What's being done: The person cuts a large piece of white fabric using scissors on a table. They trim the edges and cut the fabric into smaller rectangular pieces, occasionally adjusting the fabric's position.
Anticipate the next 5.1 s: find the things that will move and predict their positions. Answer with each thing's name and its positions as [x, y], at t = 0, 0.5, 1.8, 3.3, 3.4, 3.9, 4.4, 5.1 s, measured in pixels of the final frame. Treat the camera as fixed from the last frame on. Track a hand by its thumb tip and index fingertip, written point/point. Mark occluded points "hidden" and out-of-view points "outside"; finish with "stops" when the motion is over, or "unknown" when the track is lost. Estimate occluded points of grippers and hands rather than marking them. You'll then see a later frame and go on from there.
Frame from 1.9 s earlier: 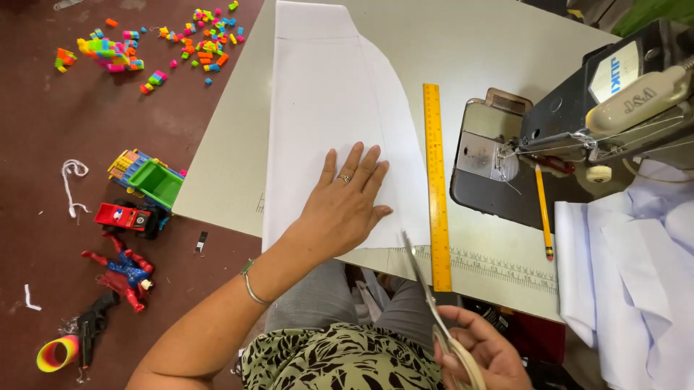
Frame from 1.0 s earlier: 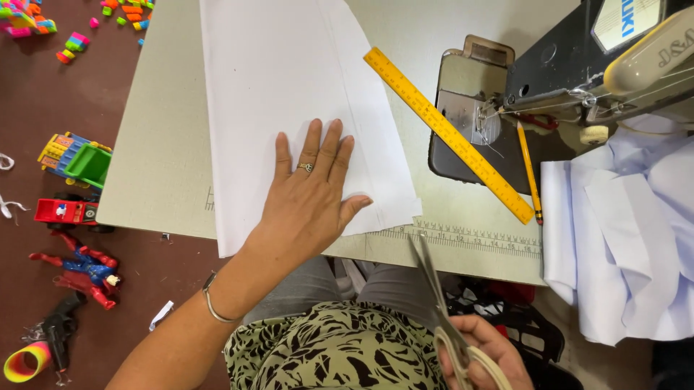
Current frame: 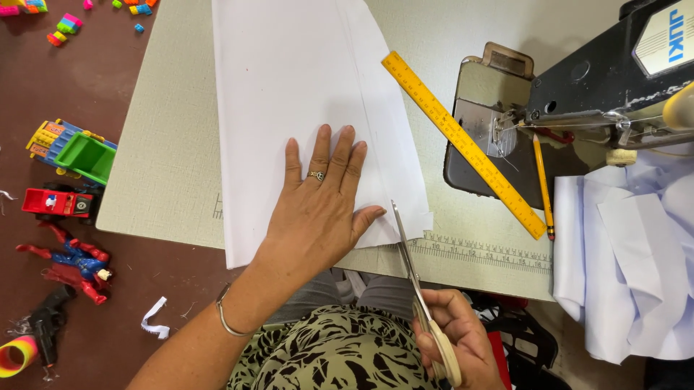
cream-handled scissors: [421, 301] [421, 303] [423, 300] [425, 282] [425, 283] [424, 285] [417, 278] [418, 274]
left hand: [382, 210]/[361, 144] [382, 210]/[362, 143] [391, 228]/[370, 163] [397, 228]/[375, 161] [398, 228]/[375, 161] [382, 189]/[366, 122] [379, 194]/[372, 125] [380, 195]/[372, 124]
right hand: [421, 336]/[414, 298] [419, 338]/[418, 300] [416, 339]/[418, 300] [415, 310]/[419, 281] [413, 311]/[418, 282] [415, 312]/[419, 288] [405, 300]/[413, 276] [403, 300]/[412, 273]

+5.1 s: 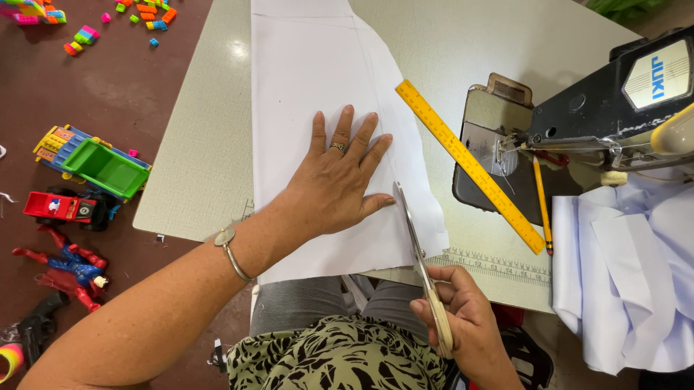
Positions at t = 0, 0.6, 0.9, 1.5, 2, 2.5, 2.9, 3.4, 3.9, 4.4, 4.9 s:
cream-handled scissors: [426, 277] [423, 263] [421, 265] [420, 249] [420, 250] [418, 233] [419, 235] [417, 231] [413, 225] [413, 215] [411, 210]
left hand: [393, 202]/[388, 137] [395, 203]/[386, 136] [394, 204]/[386, 137] [395, 203]/[387, 136] [395, 204]/[387, 136] [394, 204]/[385, 132] [395, 205]/[381, 133] [377, 154]/[358, 89] [378, 158]/[364, 93] [379, 159]/[369, 96] [377, 156]/[366, 101]
right hand: [413, 301]/[420, 277] [405, 280]/[414, 261] [405, 286]/[414, 264] [405, 267]/[414, 252] [406, 270]/[415, 252] [400, 250]/[413, 236] [402, 255]/[413, 238] [400, 245]/[415, 233] [400, 241]/[411, 228] [396, 227]/[410, 219] [395, 226]/[405, 209]

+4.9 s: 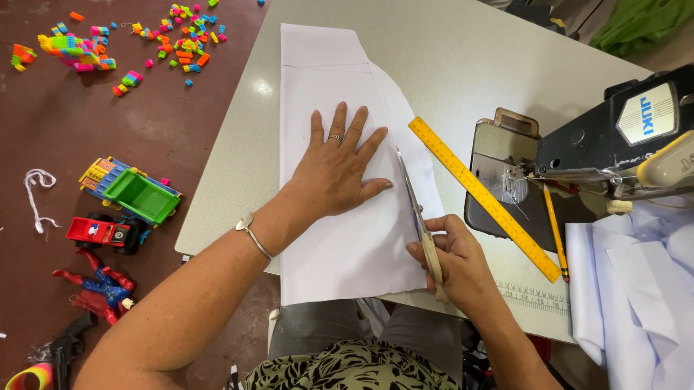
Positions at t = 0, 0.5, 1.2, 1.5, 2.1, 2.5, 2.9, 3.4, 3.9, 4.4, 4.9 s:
cream-handled scissors: [424, 231] [423, 221] [421, 215] [417, 204] [418, 204] [416, 194] [419, 197] [413, 179] [415, 184] [407, 166] [408, 169]
right hand: [408, 246]/[418, 230] [406, 233]/[419, 220] [406, 231]/[418, 215] [397, 211]/[415, 199] [400, 215]/[416, 198] [399, 204]/[416, 190] [401, 212]/[416, 193] [398, 189]/[409, 177] [398, 197]/[411, 180] [391, 173]/[407, 163] [395, 186]/[412, 166]

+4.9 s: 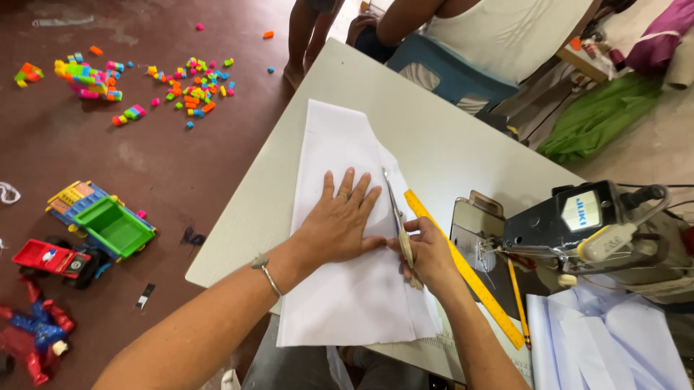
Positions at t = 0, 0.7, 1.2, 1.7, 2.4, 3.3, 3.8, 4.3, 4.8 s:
cream-handled scissors: [401, 232] [397, 216] [401, 223] [401, 215] [402, 213] [397, 202] [401, 206] [396, 186] [398, 193]
left hand: [391, 241]/[377, 190] [389, 237]/[378, 189] [384, 197]/[365, 158] stops
right hand: [390, 245]/[403, 230] [384, 226]/[397, 218] [389, 235]/[402, 223] [385, 223]/[400, 215] [390, 227]/[402, 214] [383, 216]/[396, 205] [384, 215]/[397, 205] [378, 190]/[391, 189] [384, 206]/[398, 196]

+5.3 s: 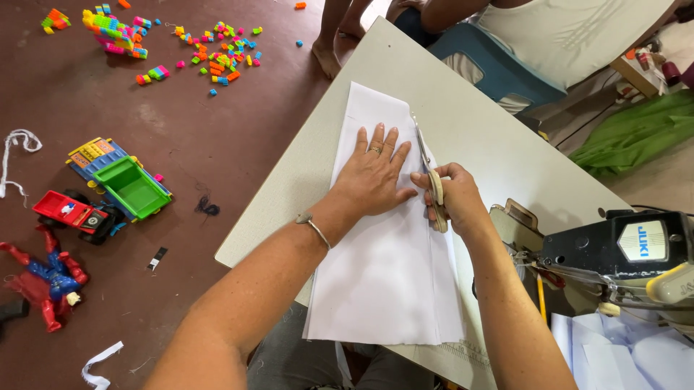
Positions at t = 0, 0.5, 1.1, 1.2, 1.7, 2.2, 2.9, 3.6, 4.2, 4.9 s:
cream-handled scissors: [432, 177] [432, 179] [458, 220] [456, 267] [491, 358] outside outside outside outside outside
large folded white fabric piece: [378, 218] [378, 218] [378, 218] [381, 219] [378, 235] [402, 233] stops
narrow white fabric strip: hidden hidden [441, 246] [441, 246] [441, 246] [463, 255] [515, 195] stops
left hand: [419, 191]/[406, 145] [422, 189]/[404, 147] [421, 192]/[407, 148] [421, 193]/[407, 149] [410, 197]/[397, 151] [472, 241]/[464, 234] [440, 337]/[443, 292] [445, 349]/[446, 295] [442, 348]/[445, 294] [440, 341]/[441, 287]
right hand: [412, 179]/[427, 176] [415, 191]/[428, 179] [446, 236]/[452, 224] [442, 277]/[450, 261] [476, 378]/[479, 345] outside outside outside outside outside

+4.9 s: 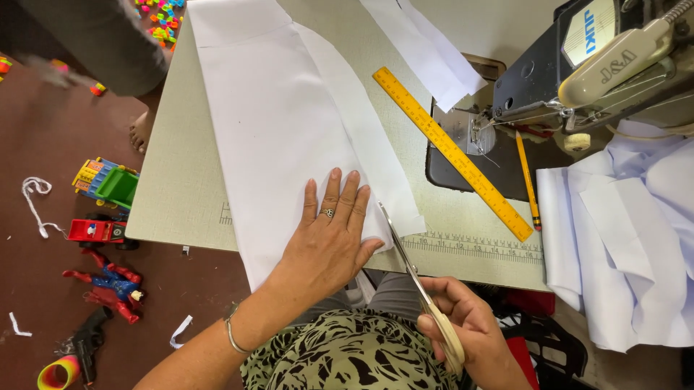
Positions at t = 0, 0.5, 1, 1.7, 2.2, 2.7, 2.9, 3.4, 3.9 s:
cream-handled scissors: [423, 295] [424, 298] [412, 276] [409, 273] [406, 265] [399, 243] [397, 239] [398, 242] [390, 218]
left hand: [383, 241]/[368, 186] [383, 242]/[368, 186] [383, 242]/[368, 187] [383, 244]/[365, 188] [378, 242]/[367, 186] [359, 167]/[343, 116] stops
right hand: [418, 318]/[410, 287] [416, 324]/[412, 293] [405, 297]/[402, 272] [400, 291]/[396, 267] [394, 286]/[395, 259] [390, 257]/[392, 241] [387, 252]/[389, 238] [385, 262]/[390, 239] [379, 231]/[385, 218]

